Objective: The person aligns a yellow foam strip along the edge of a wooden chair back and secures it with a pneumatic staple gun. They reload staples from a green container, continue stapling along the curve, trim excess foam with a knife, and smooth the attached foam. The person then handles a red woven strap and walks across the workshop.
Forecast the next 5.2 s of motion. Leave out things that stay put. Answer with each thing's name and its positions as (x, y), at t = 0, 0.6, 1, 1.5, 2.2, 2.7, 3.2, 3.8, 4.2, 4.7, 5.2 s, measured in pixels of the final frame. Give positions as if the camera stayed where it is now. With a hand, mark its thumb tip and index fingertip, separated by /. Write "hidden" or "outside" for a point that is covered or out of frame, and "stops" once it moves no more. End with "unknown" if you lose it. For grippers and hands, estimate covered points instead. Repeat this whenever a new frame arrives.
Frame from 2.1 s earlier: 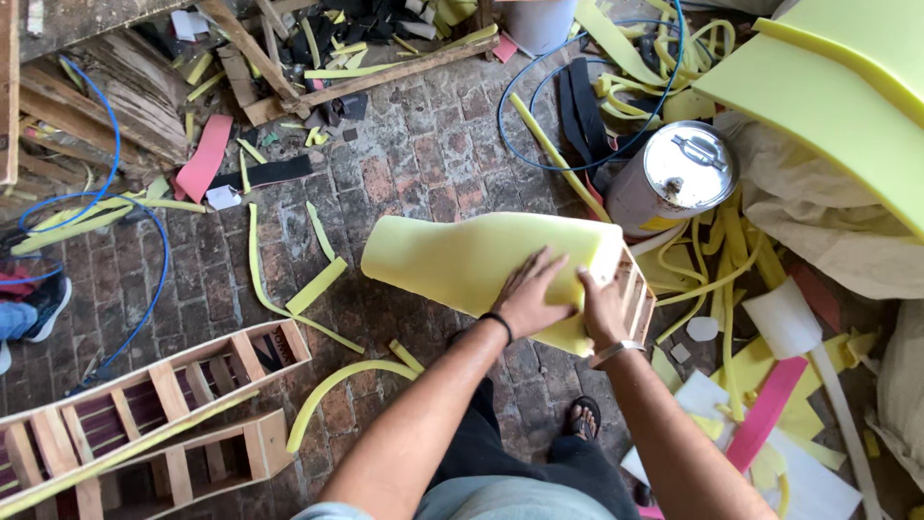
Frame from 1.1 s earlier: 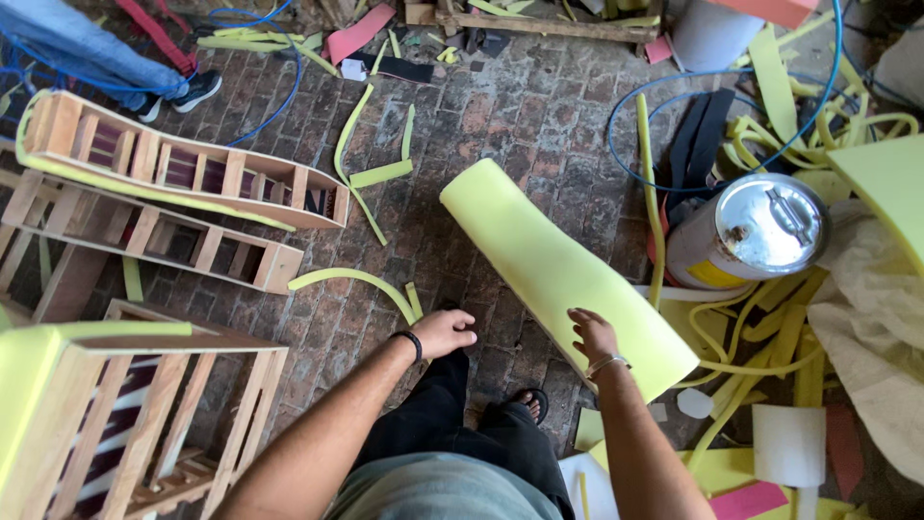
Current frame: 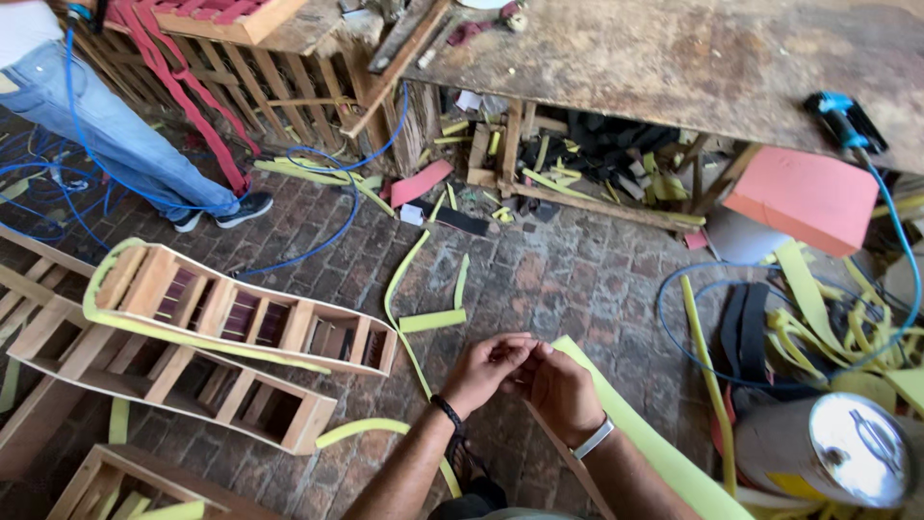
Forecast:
dark red woven strap: (469, 30) (469, 30) (469, 30) (469, 30) (483, 34) (496, 21) outside outside (477, 11) (499, 0) (524, 20)
left hand: (522, 349)/(527, 336) (460, 249)/(460, 255) (471, 155)/(468, 156) (484, 92)/(492, 92) (475, 61)/(470, 60) (488, 59)/(487, 54) (495, 24)/(497, 15) (450, 31)/(448, 8) (437, 35)/(437, 18) (493, 1)/outside (506, 27)/(510, 15)
right hand: (546, 345)/(511, 345) (458, 210)/(430, 224) (478, 106)/(455, 125) (519, 43)/(501, 68) (551, 20)/(540, 31) (542, 22)/(534, 35) outside outside (520, 14)/(520, 5) (499, 24)/(494, 27) (527, 4)/(511, 26)

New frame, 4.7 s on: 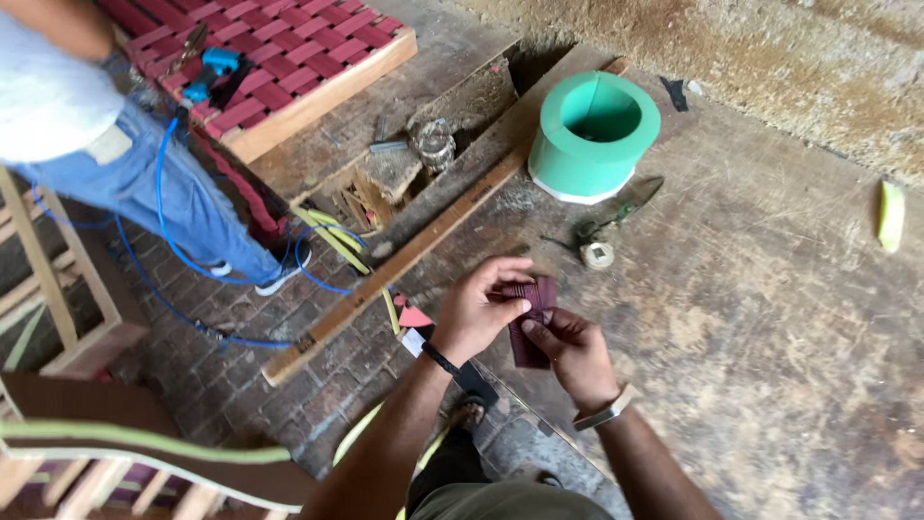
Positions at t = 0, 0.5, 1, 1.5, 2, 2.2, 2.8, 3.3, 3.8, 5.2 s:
dark red woven strap: (531, 318) (538, 444) (494, 443) (428, 478) (452, 494) (463, 469) (473, 478) (478, 449) (460, 500) (474, 483)
left hand: (525, 306)/(525, 269) (512, 395)/(525, 385) (485, 424)/(473, 390) (441, 423)/(441, 409) (452, 432)/(462, 424) (460, 426)/(466, 398) (481, 415)/(479, 404) (475, 424)/(481, 391) (474, 420)/(494, 408) (476, 425)/(490, 403)
right hand: (530, 327)/(525, 320) (565, 374)/(526, 391) (508, 396)/(501, 379) (465, 434)/(459, 411) (500, 436)/(482, 420) (497, 429)/(498, 404) (509, 424)/(488, 409) (510, 432)/(512, 401) (511, 432)/(499, 417) (511, 432)/(504, 411)

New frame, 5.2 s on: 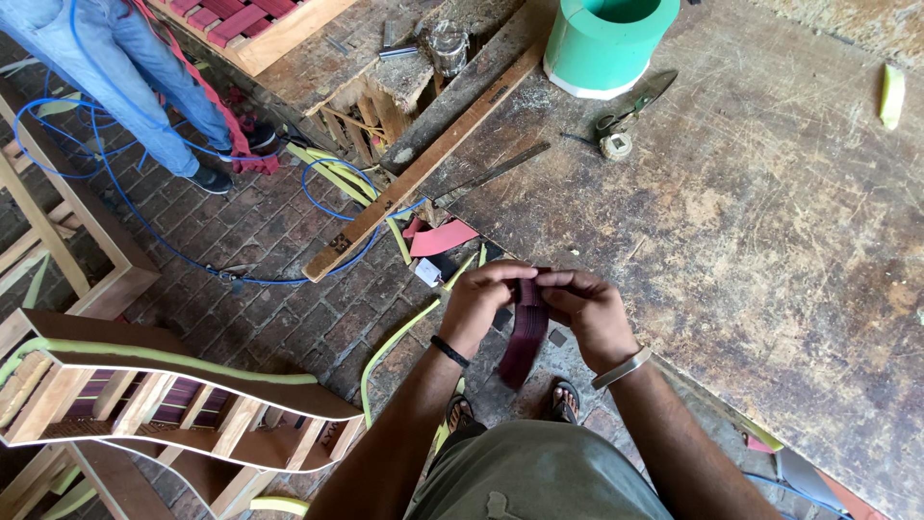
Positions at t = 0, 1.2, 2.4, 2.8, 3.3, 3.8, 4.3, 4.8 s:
dark red woven strap: (525, 326) (521, 296) (470, 286) (406, 279) (401, 231) (363, 266) (313, 281) (167, 298)
long flat metal blade: (491, 173) (491, 173) (491, 173) (491, 173) (491, 173) (491, 173) (490, 173) (328, 151)
left hand: (518, 289)/(530, 270) (508, 283)/(515, 267) (471, 285)/(481, 258) (415, 273)/(430, 265) (401, 223)/(406, 248) (354, 237)/(368, 260) (303, 255)/(317, 274) (152, 275)/(165, 288)
right hand: (551, 291)/(543, 275) (529, 298)/(520, 274) (491, 281)/(481, 279) (443, 289)/(431, 299) (475, 239)/(467, 245) (459, 222)/(452, 247) (458, 199)/(447, 210) (396, 163)/(395, 167)

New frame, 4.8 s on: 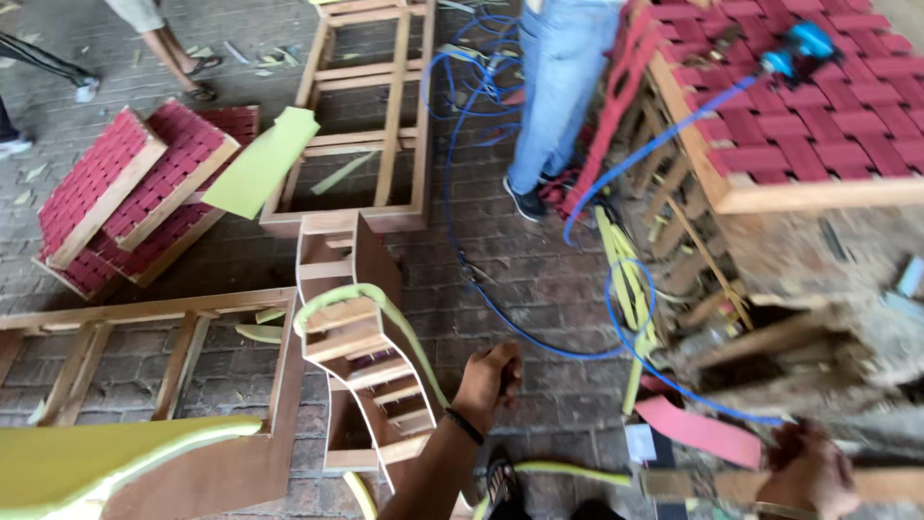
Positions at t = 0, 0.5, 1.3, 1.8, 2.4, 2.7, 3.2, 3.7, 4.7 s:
dark red woven strap: (507, 378) (451, 237) (395, 96) (388, 7) outside outside outside outside outside
long flat metal blade: (752, 358) (608, 211) (490, 25) outside outside outside outside outside outside
left hand: (511, 346)/(513, 369) (445, 270)/(450, 280) (392, 84)/(398, 96) outside outside outside outside outside outside
right hand: (809, 424)/(802, 426) (591, 287)/(591, 285) (513, 84)/(510, 92) outside outside outside outside outside outside

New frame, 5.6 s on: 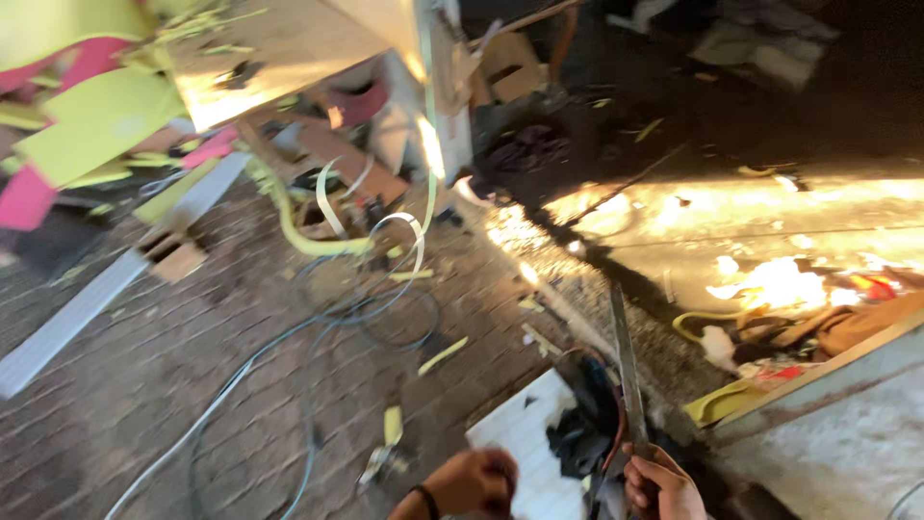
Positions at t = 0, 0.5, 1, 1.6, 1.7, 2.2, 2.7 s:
long flat metal blade: (628, 370) (663, 257) (776, 177) (861, 35) (887, 16) outside outside
left hand: (498, 480)/(511, 466) (510, 236)/(511, 240) (605, 192)/(609, 195) (631, 107)/(627, 115) (693, 77)/(689, 89) outside/(843, 16) unknown
right hand: (641, 459)/(630, 451) (671, 312)/(662, 315) (754, 209)/(749, 212) (845, 61)/(839, 63) (874, 41)/(863, 43) outside outside

